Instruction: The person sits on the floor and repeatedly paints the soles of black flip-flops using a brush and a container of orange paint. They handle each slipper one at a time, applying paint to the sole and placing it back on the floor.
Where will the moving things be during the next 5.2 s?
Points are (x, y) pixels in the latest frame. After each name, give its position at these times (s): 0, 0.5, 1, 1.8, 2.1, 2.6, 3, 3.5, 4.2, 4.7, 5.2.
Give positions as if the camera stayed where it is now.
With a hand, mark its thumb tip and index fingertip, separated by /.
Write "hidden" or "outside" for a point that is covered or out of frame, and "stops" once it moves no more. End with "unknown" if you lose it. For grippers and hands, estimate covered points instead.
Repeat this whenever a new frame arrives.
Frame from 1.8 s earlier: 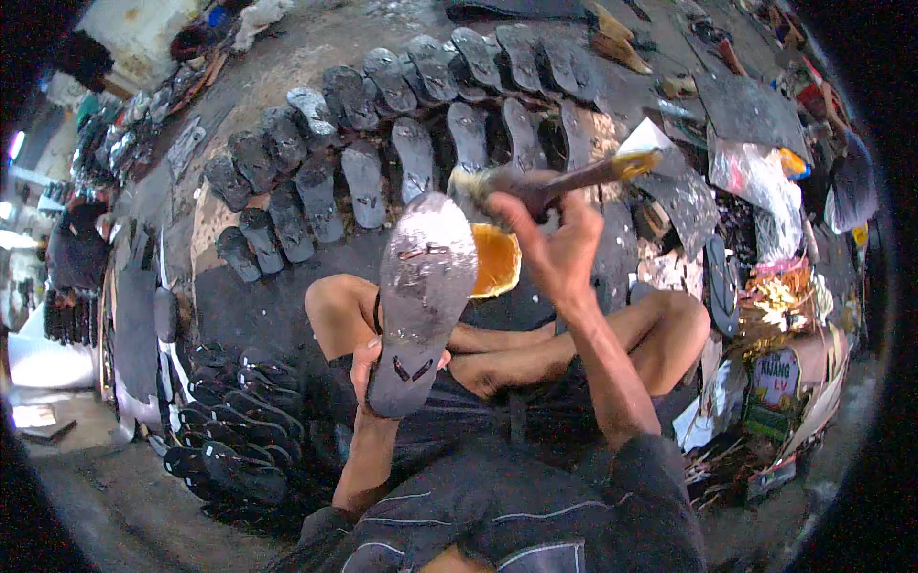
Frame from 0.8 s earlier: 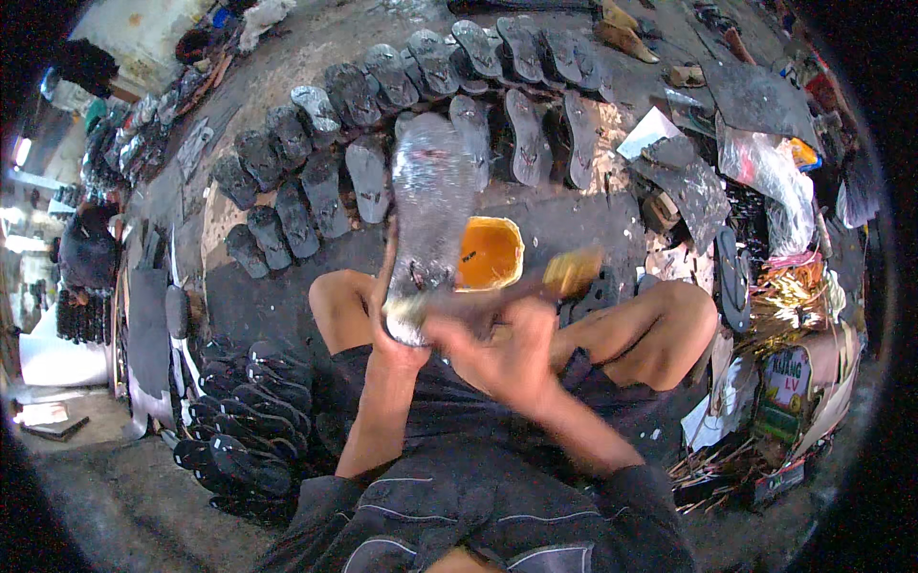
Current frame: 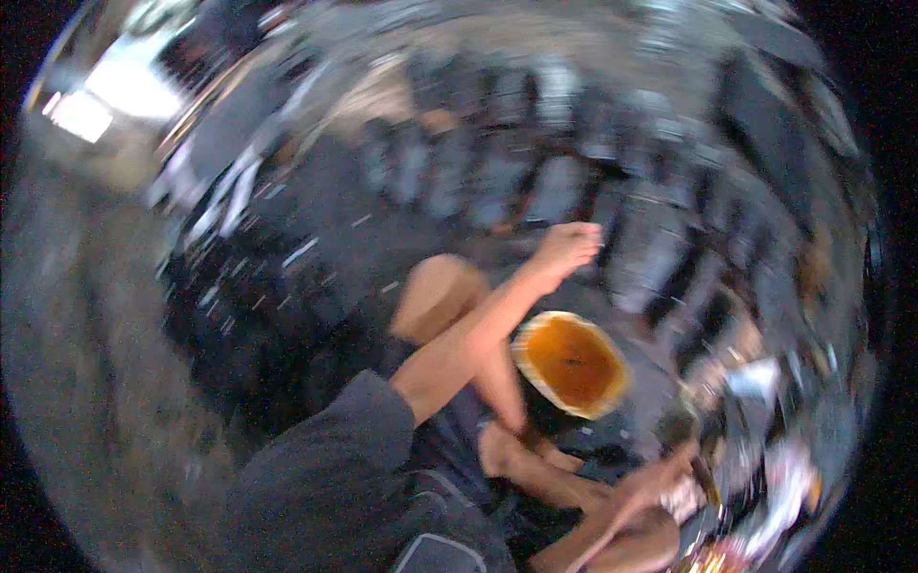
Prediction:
wooden-handled paint brush: (691, 458) (627, 379) (630, 422) (591, 430) (719, 411) (577, 430) (694, 423) (717, 417) (655, 392) (654, 428) (667, 436)
black flip-flop: hidden (279, 221) (406, 262) (518, 367) (527, 392) (581, 330) (587, 350) (591, 184) (588, 191) stops
black flip-flop: hidden hidden hidden hidden hidden hidden hidden hidden hidden (294, 197) (468, 314)
left hand: (583, 226)/(588, 224) (263, 232)/(251, 236) (364, 305)/(376, 289) (446, 355)/(502, 376) (458, 375)/(522, 394) (529, 331)/(567, 333) (532, 341)/(582, 340) (562, 182)/(576, 176) (286, 200)/(270, 196) (304, 217)/(296, 195) (443, 342)/(469, 327)
right hand: (685, 448)/(687, 444) (619, 379)/(639, 375) (627, 419)/(634, 419) (577, 415)/(597, 418) (679, 407)/(696, 407) (540, 430)/(564, 426) (606, 413)/(626, 414) (701, 395)/(704, 396) (658, 410)/(685, 401) (652, 419)/(658, 418) (694, 436)/(688, 418)

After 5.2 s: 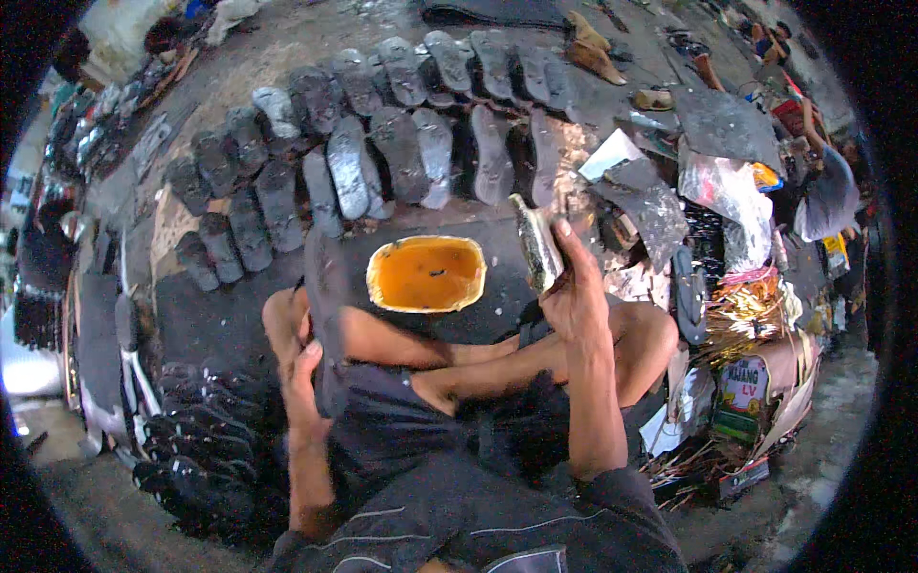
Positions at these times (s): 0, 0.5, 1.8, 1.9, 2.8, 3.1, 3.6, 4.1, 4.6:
wooden-handled paint brush: (542, 251) (438, 345) (464, 369) (524, 243) (591, 258) (483, 270) (535, 270) (511, 248) (572, 195)
black flip-flop: (326, 318) (391, 312) (395, 243) (411, 255) (298, 186) stops
black flip-flop: hidden hidden hidden hidden hidden (181, 392) (206, 330) (386, 306) (418, 322)
left hand: (325, 350)/(335, 326) (337, 350)/(389, 329) (374, 283)/(388, 248) (372, 288)/(394, 256) (205, 280)/(205, 276) (171, 359)/(170, 359) (219, 346)/(206, 330) (381, 369)/(373, 344) (350, 356)/(410, 340)
right hand: (561, 229)/(544, 224) (434, 317)/(445, 300) (433, 326)/(444, 305) (435, 300)/(449, 284) (564, 254)/(574, 250) (475, 275)/(480, 264) (523, 273)/(533, 271) (487, 274)/(495, 258) (496, 238)/(517, 222)

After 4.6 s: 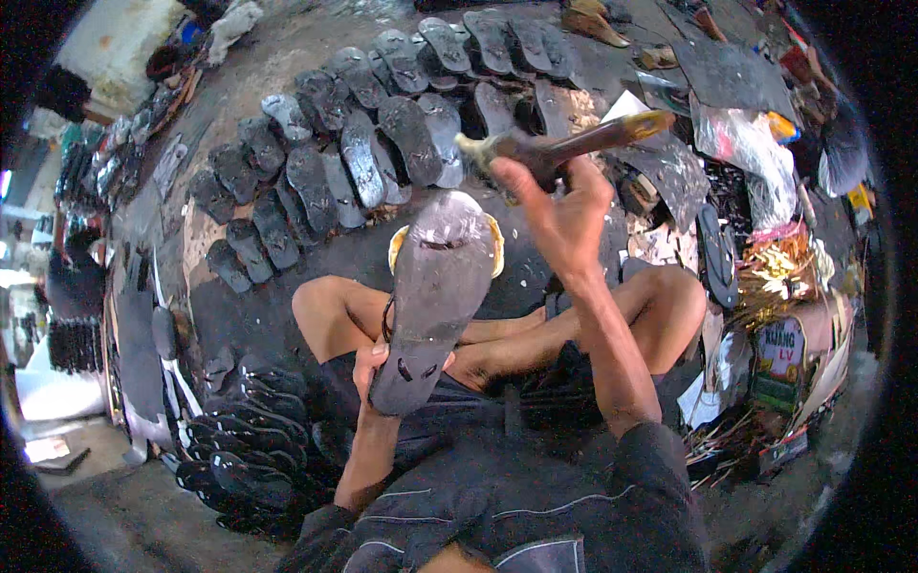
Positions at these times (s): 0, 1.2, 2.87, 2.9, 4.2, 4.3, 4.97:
wooden-handled paint brush: (559, 148) (522, 237) (540, 220) (554, 227) (584, 144) (506, 250) (520, 255)
black flip-flop: (433, 298) (426, 225) (462, 121) stops
black flip-flop: hidden hidden (206, 364) (225, 350) (427, 295) (432, 268) (417, 236)
left hand: (368, 337)/(427, 316) (397, 272)/(400, 235) (215, 356)/(208, 357) (228, 354)/(219, 351) (366, 324)/(419, 310) (368, 305)/(409, 285) (362, 276)/(401, 250)
right hand: (489, 203)/(508, 184) (449, 304)/(459, 278) (532, 220)/(541, 210) (540, 222)/(549, 213) (508, 183)/(529, 167) (461, 285)/(475, 262) (479, 274)/(496, 258)

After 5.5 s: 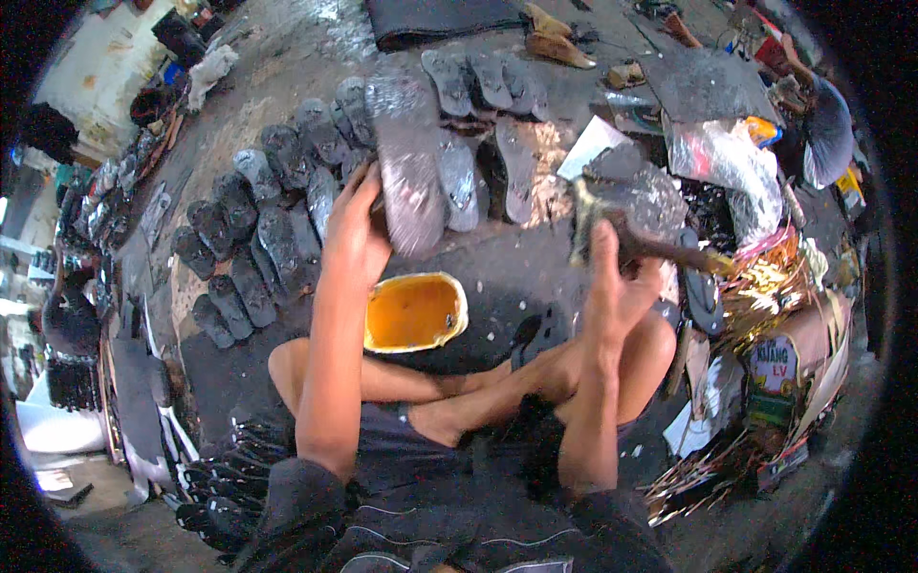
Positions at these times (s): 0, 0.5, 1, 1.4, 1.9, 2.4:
wooden-handled paint brush: (645, 244) (632, 241) (442, 295) (504, 276) (474, 249) (412, 337)
black flip-flop: (407, 158) (462, 162) stops
black flip-flop: hidden hidden (221, 458) (184, 431) (329, 370) (354, 367)
left hand: (379, 177)/(396, 160) (394, 249)/(400, 240) (233, 458)/(221, 467) (198, 446)/(186, 438) (289, 401)/(332, 377) (292, 406)/(344, 369)
right hand: (606, 226)/(616, 217) (598, 263)/(610, 236) (434, 304)/(444, 293) (496, 267)/(506, 267) (431, 290)/(443, 273) (366, 377)/(371, 351)

